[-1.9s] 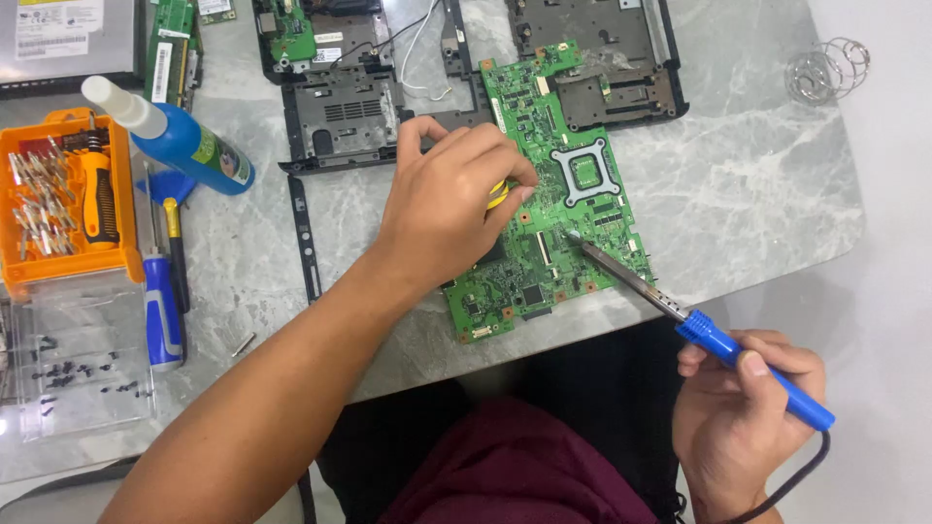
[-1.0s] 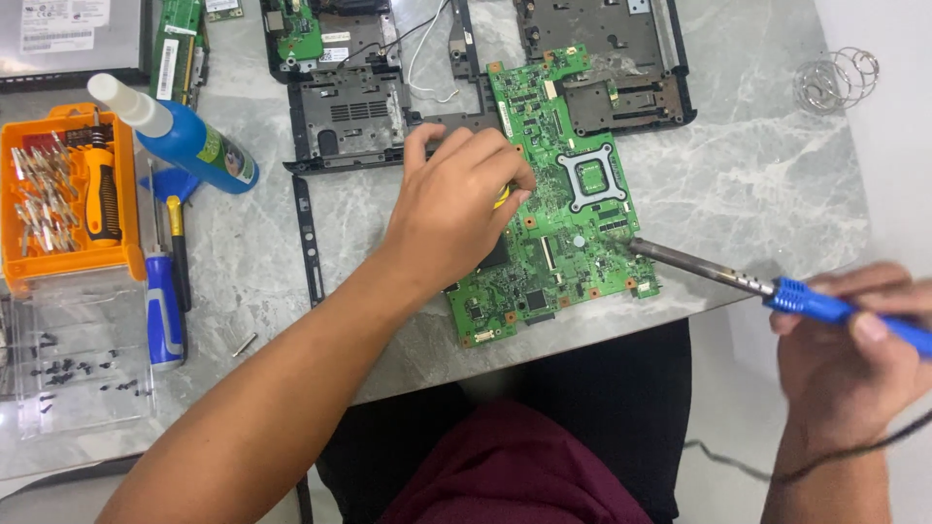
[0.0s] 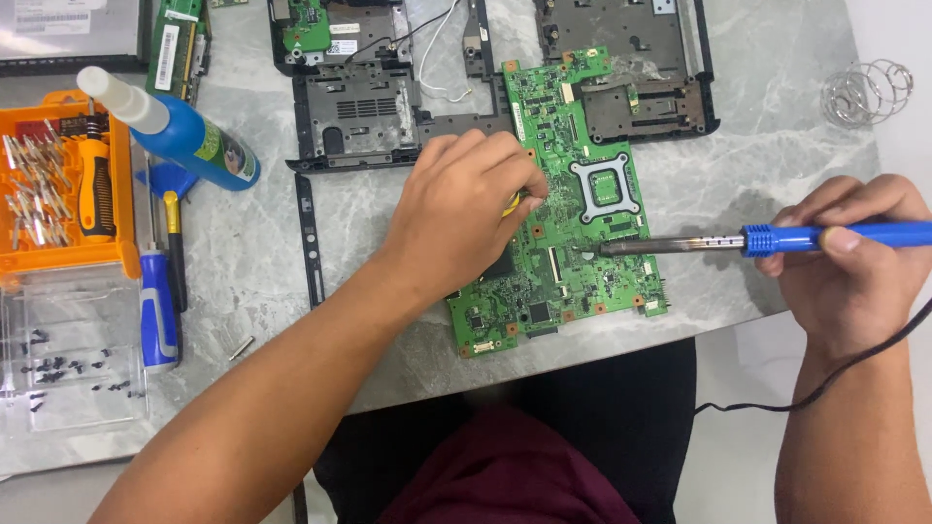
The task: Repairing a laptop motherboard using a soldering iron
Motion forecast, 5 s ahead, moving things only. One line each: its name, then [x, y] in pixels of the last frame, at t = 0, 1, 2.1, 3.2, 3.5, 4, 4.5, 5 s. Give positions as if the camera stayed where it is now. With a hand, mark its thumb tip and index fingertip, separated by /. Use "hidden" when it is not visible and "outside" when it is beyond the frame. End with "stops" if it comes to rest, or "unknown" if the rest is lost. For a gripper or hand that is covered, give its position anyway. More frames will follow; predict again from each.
blue soldering iron: [760, 240] [757, 228] [686, 441] [674, 428] [677, 431] [675, 436] [657, 428] [665, 431]
yellow solder wire spool: [513, 202] [516, 204] [547, 270] stops
left hand: [529, 197]/[529, 201] [535, 199]/[533, 202] [574, 269]/[572, 276] [571, 264]/[566, 272] stops
right hand: [826, 235]/[832, 226] [816, 227]/[829, 218] [688, 498]/[709, 500] [682, 480]/[708, 486] [684, 483]/[709, 492] [679, 494]/[705, 501] [657, 480]/[685, 491] [664, 484]/[693, 496]

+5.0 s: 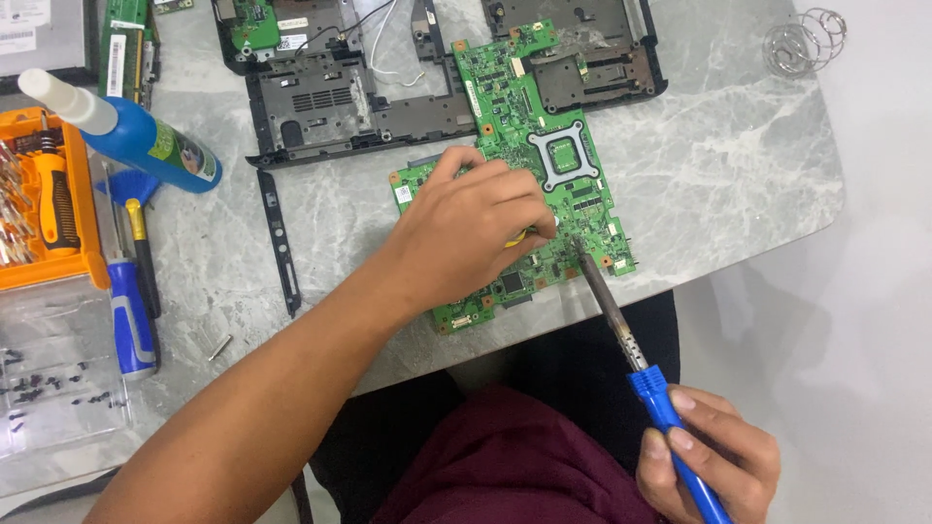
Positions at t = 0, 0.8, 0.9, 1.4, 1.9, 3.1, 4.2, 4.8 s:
right hand: [654, 433]/[681, 439] [643, 428]/[667, 434] [641, 428]/[664, 434] [638, 432]/[653, 434] [665, 432]/[678, 443] [665, 422]/[683, 427] [658, 442]/[679, 454] [654, 435]/[673, 449]

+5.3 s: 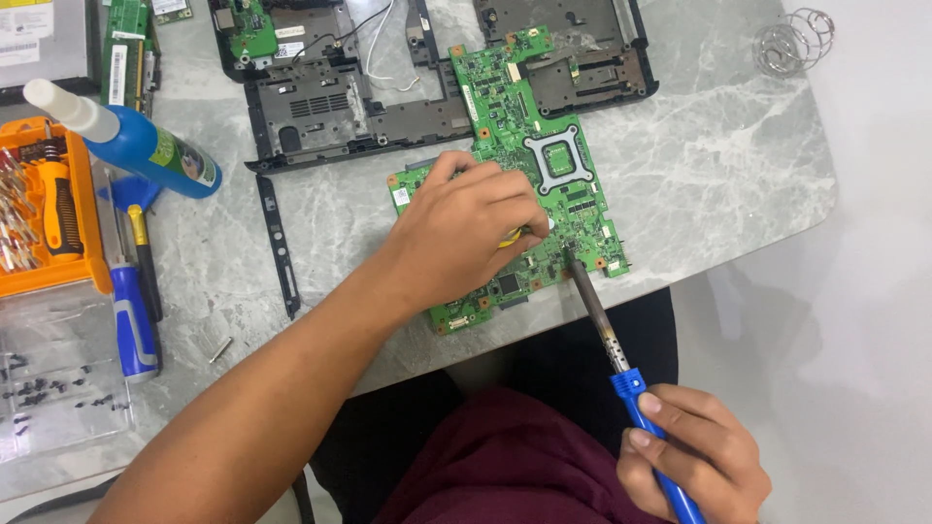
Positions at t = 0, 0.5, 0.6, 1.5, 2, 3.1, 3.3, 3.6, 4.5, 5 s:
blue soldering iron: [629, 384] [626, 386] [627, 387] [630, 387] [637, 385] [627, 390] [631, 390] [638, 387] [644, 385] [707, 336]
yellow solder wire spool: [508, 237] [508, 238] [508, 236] [508, 238] [509, 238] [510, 238] [509, 238] [510, 236] [510, 237] [486, 196]
left hand: [535, 232]/[532, 237] [535, 235]/[533, 237] [534, 232]/[532, 238] [532, 232]/[530, 237] [535, 231]/[533, 237] [535, 232]/[533, 237] [534, 234]/[533, 238] [535, 231]/[533, 237] [537, 234]/[533, 238] [526, 197]/[519, 197]
right hand: [625, 426]/[637, 435] [628, 427]/[626, 438] [627, 428]/[625, 441] [628, 433]/[646, 438] [640, 433]/[666, 437] [618, 433]/[631, 441] [627, 431]/[640, 443] [638, 436]/[661, 447] [647, 435]/[671, 450] [725, 385]/[782, 389]

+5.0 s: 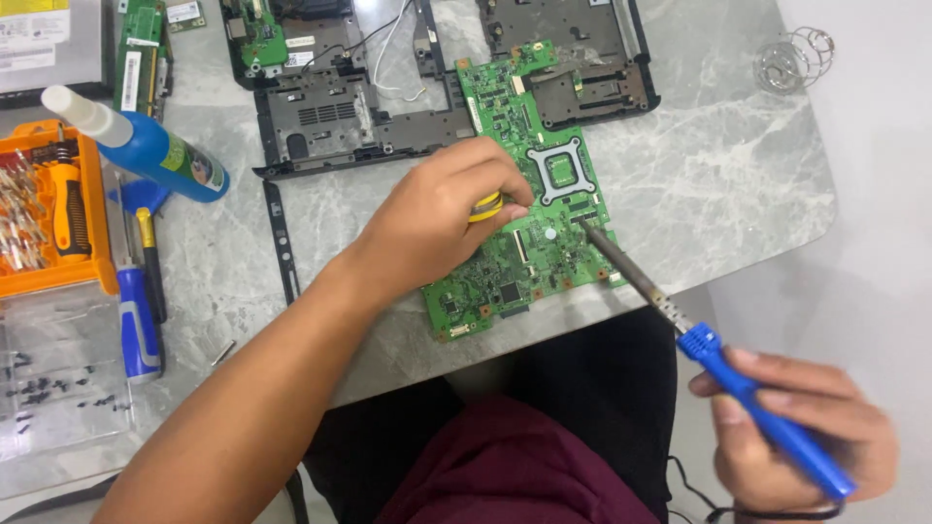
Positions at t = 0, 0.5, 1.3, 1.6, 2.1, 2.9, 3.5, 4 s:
blue soldering iron: [703, 348] [710, 255] [702, 183] [699, 181] [692, 201] stops
yellow solder wire spool: [486, 205] [463, 197] [463, 188] [465, 192] [472, 202] [482, 203] [477, 196] [478, 195]
left hand: [526, 207]/[518, 208] [492, 193]/[485, 193] [487, 181]/[476, 180] [494, 186]/[482, 184] [498, 201]/[490, 203] [505, 201]/[497, 204] [499, 191]/[491, 194] [499, 191]/[491, 193]
right hand: [721, 397]/[777, 402] [782, 264]/[812, 273] [757, 160]/[775, 176] [752, 157]/[774, 174] [748, 188]/[770, 192] [747, 199]/[770, 203] [751, 201]/[773, 203] [748, 198]/[765, 208]

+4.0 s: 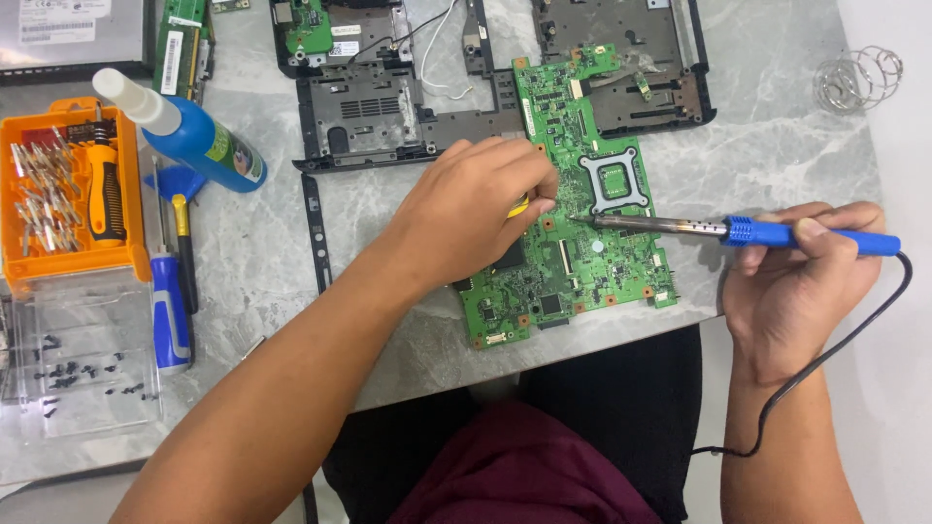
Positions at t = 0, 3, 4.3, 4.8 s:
yellow solder wire spool: [518, 205] [378, 268] [369, 270] [369, 270]
left hand: [540, 202]/[534, 205] [369, 367]/[336, 336] outside outside

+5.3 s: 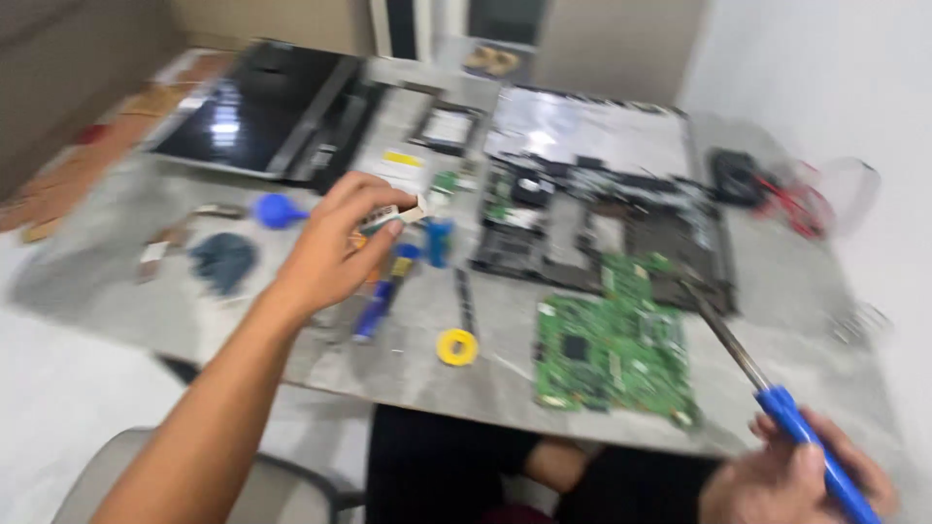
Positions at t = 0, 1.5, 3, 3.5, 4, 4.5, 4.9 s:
blue soldering iron: [776, 403] outside [915, 459] [895, 473] [885, 478] [903, 481] [891, 477]
small white rosin flux box: [396, 217] [786, 355] [776, 361] [766, 363] stops
left hand: [398, 224]/[413, 204] [771, 337]/[804, 348] [753, 349]/[769, 352] [723, 351]/[762, 348] stops
right hand: [810, 437]/[826, 427] outside outside outside outside outside outside

